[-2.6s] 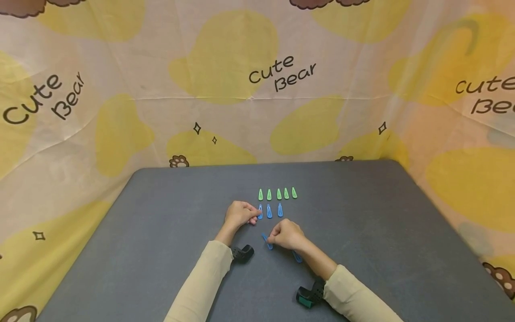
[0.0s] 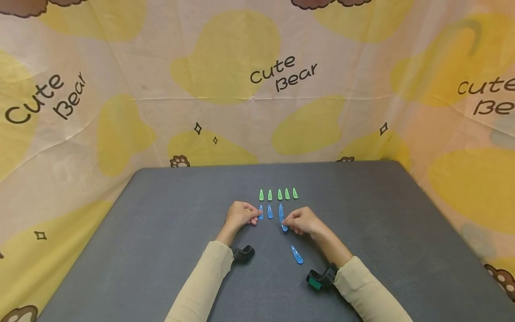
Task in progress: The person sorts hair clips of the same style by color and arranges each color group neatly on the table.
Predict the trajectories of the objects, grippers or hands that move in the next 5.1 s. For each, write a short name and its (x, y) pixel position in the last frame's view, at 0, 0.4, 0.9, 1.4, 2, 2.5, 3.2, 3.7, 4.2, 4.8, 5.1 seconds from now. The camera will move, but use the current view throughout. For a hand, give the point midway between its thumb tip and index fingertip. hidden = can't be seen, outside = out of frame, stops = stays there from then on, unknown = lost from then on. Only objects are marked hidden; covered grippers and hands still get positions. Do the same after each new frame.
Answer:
blue hair clip: (283, 224) (287, 218) (290, 211) stops
right hand: (282, 227) (286, 221) (290, 215) stops

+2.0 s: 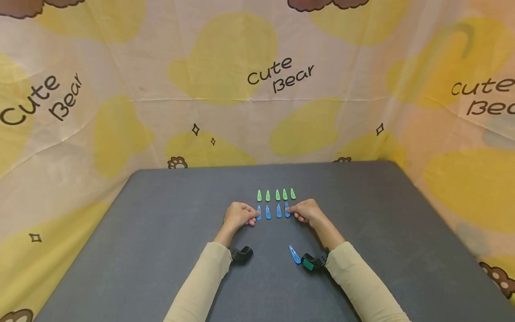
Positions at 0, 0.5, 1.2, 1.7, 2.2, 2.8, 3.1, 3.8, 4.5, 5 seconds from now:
right hand: (289, 212) (288, 212) (288, 212) (288, 212) (289, 212) (289, 212) (290, 213) (286, 219) (287, 233) (289, 248)

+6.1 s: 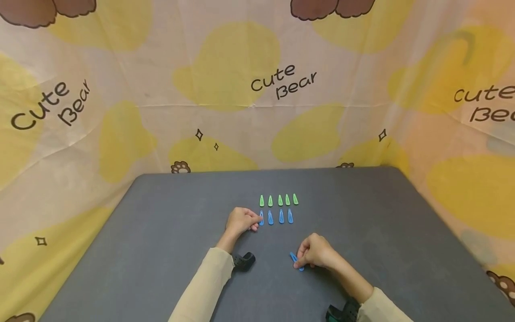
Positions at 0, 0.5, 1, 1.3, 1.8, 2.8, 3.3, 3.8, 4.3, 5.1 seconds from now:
blue hair clip: (297, 261) (297, 261) (296, 259) (296, 254) (295, 246) (297, 227) (300, 218) (299, 215) stops
right hand: (294, 265) (294, 265) (294, 263) (293, 258) (293, 250) (294, 230) (297, 222) (296, 218) stops

